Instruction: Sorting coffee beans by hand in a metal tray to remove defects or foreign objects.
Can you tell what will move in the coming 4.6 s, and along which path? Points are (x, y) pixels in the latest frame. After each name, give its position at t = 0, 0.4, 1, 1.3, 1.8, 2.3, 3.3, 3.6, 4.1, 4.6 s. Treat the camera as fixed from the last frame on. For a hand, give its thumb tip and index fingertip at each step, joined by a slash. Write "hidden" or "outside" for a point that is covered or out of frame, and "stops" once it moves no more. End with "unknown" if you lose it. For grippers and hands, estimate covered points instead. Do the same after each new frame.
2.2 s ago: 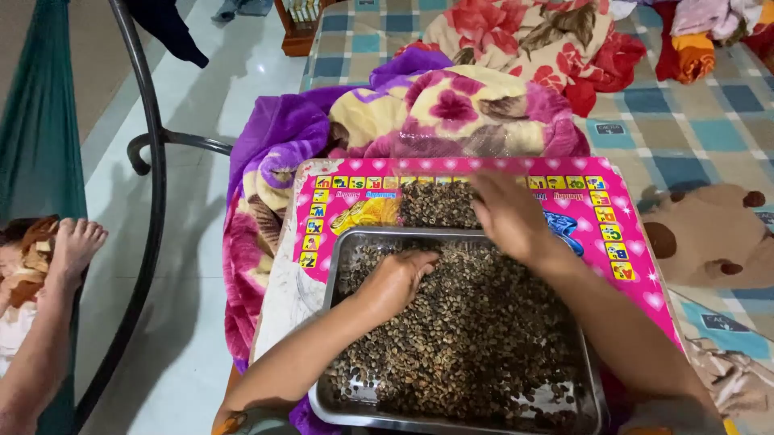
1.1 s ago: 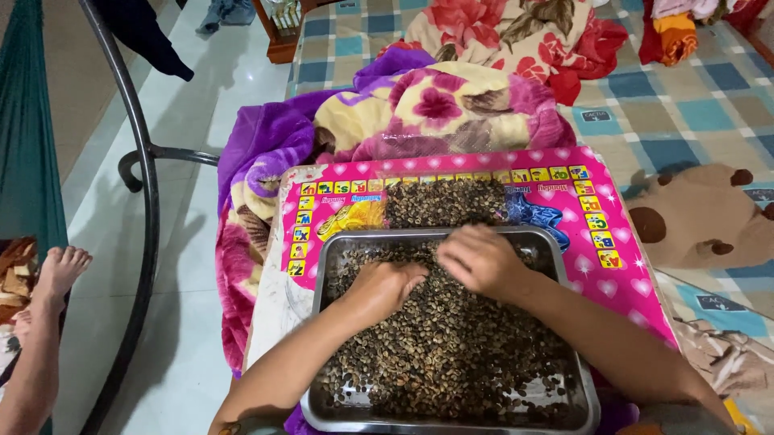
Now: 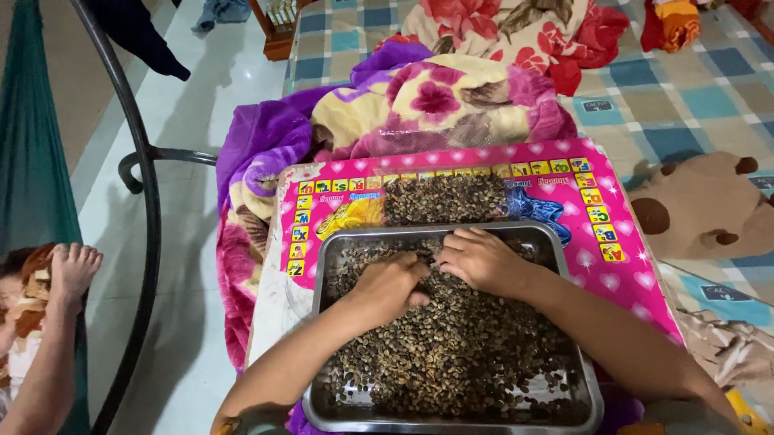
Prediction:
left hand: (426, 298)/(422, 273) (433, 294)/(430, 291) (427, 268)/(425, 267) (425, 270)/(421, 273) (426, 270)/(423, 271) (422, 267)/(426, 266) (410, 211)/(413, 190) (423, 294)/(415, 279) (416, 293)/(410, 300) (420, 302)/(421, 303)
right hand: (443, 267)/(448, 261) (466, 206)/(475, 181) (447, 286)/(445, 275) (440, 277)/(449, 270) (443, 272)/(450, 270) (445, 271)/(453, 268) (444, 256)/(446, 257) (475, 208)/(469, 193) (447, 294)/(431, 279) (443, 282)/(450, 283)

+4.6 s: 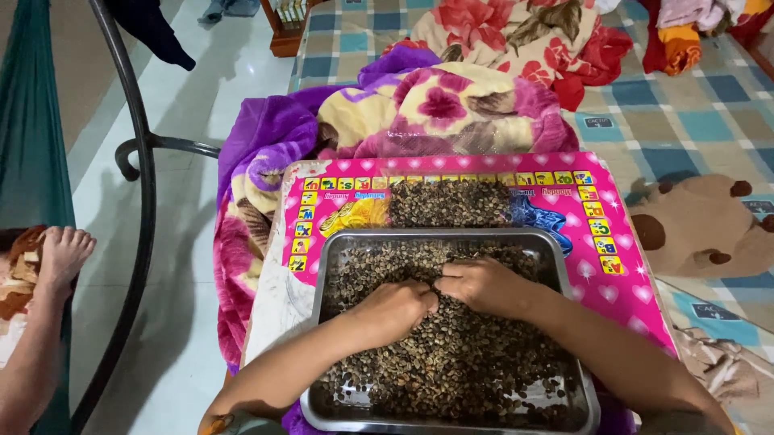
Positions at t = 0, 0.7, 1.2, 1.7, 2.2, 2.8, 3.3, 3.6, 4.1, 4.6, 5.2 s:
left hand: (421, 306)/(422, 307) (431, 305)/(427, 308) (423, 193)/(444, 169) (406, 303)/(401, 288) (417, 284)/(409, 284) (411, 284)/(412, 286) (418, 288)/(419, 289) (419, 288)/(421, 287) (416, 285)/(419, 287) (415, 283)/(419, 284) (424, 231)/(428, 231)
right hand: (444, 287)/(450, 287) (445, 275)/(448, 285) (438, 275)/(438, 276) (488, 197)/(475, 172) (435, 306)/(431, 288) (444, 304)/(446, 300) (439, 298)/(445, 299) (453, 263)/(451, 260) (459, 253)/(451, 242) (441, 303)/(441, 301) (440, 306)/(438, 297)

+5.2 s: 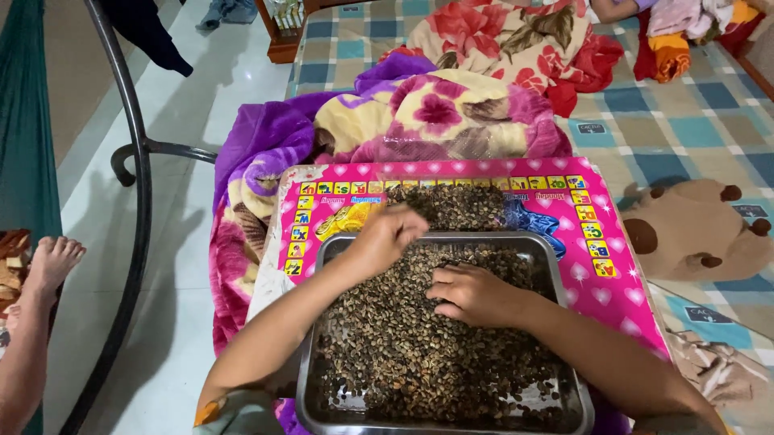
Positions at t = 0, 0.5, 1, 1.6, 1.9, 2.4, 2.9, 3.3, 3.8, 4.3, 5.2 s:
left hand: (422, 233)/(426, 233) (426, 253)/(436, 238) (414, 249)/(421, 247) (414, 289)/(410, 292) (412, 300)/(410, 295) (411, 298)/(407, 293) (410, 298)/(408, 293) (411, 305)/(409, 293) (409, 311)/(408, 298) (405, 304)/(408, 299) (406, 304)/(406, 300)

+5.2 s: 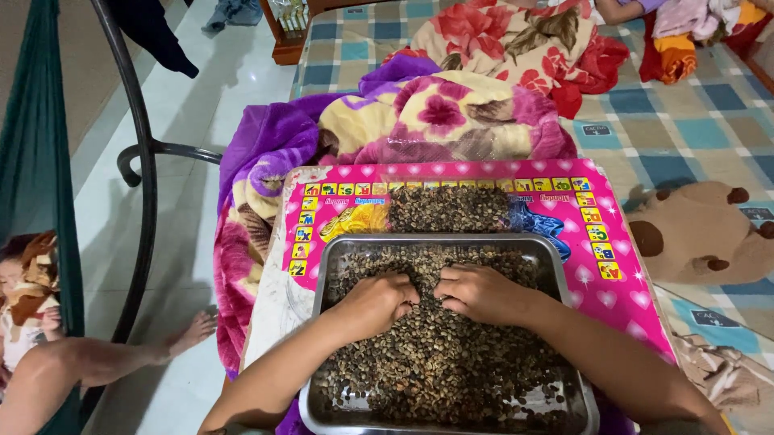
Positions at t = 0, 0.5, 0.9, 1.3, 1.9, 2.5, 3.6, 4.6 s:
pile of brown coffee beans: (444, 338) (444, 338) (444, 338) (444, 338) (445, 338) (440, 338) (444, 319) (440, 321)
left hand: (409, 306)/(409, 301) (408, 303)/(410, 303) (409, 301)/(412, 303) (408, 301)/(411, 301) (409, 297)/(411, 298) (409, 294)/(413, 298) (404, 276)/(410, 277) (398, 270)/(421, 260)
right hand: (443, 301)/(444, 298) (444, 301)/(447, 300) (443, 298)/(444, 297) (443, 302)/(446, 301) (445, 301)/(445, 300) (450, 284)/(444, 290) (463, 263)/(453, 248) (457, 280)/(452, 285)

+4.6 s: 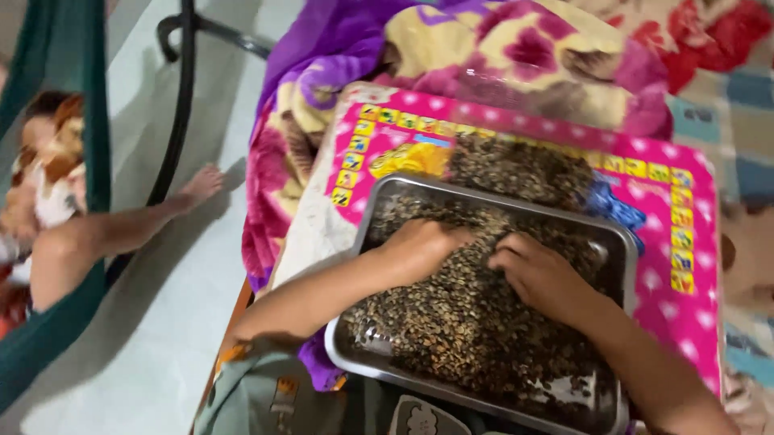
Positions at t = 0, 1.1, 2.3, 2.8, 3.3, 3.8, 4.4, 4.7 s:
pile of brown coffee beans: (478, 302) (478, 316) (480, 318) (489, 321) (485, 316) (481, 312) (483, 313) (487, 317)
left hand: (446, 241)/(473, 235) (454, 245)/(462, 235) (474, 219)/(485, 221) (478, 259)/(484, 248) (465, 299)/(459, 295) (467, 258)/(468, 259) (470, 252)/(474, 253) (469, 249)/(474, 249)
right hand: (507, 266)/(501, 270) (514, 251)/(511, 251) (512, 247)/(504, 244) (551, 211)/(548, 185) (547, 244)/(534, 239) (514, 287)/(516, 274) (533, 259)/(517, 246) (566, 211)/(553, 190)

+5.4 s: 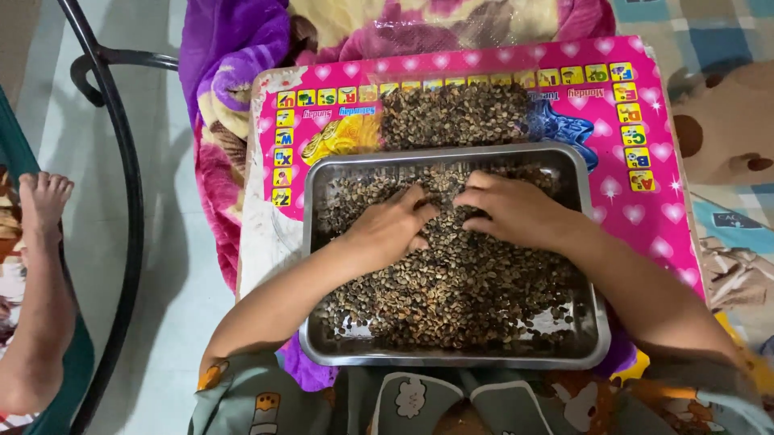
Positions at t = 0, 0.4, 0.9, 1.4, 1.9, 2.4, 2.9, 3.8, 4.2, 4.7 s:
pile of brown coffee beans: (447, 260) (444, 260) (445, 262) (445, 261) (445, 260) (444, 260) (446, 262) (447, 257) (443, 247) (449, 242)
left hand: (423, 238)/(429, 212) (403, 211)/(422, 212) (405, 190)/(410, 184) (406, 189)/(409, 184) (399, 183)/(410, 189) (398, 171)/(411, 170) (393, 176)/(396, 182) (416, 245)/(418, 224) (362, 295)/(363, 225) (411, 321)/(419, 249)
right hand: (469, 224)/(465, 208) (477, 179)/(465, 174) (482, 165)/(471, 164) (471, 201)/(463, 204) (460, 218)/(458, 215) (457, 201)/(456, 205) (472, 175)/(464, 174) (454, 311)/(429, 281) (526, 258)/(516, 201) (493, 320)/(467, 258)

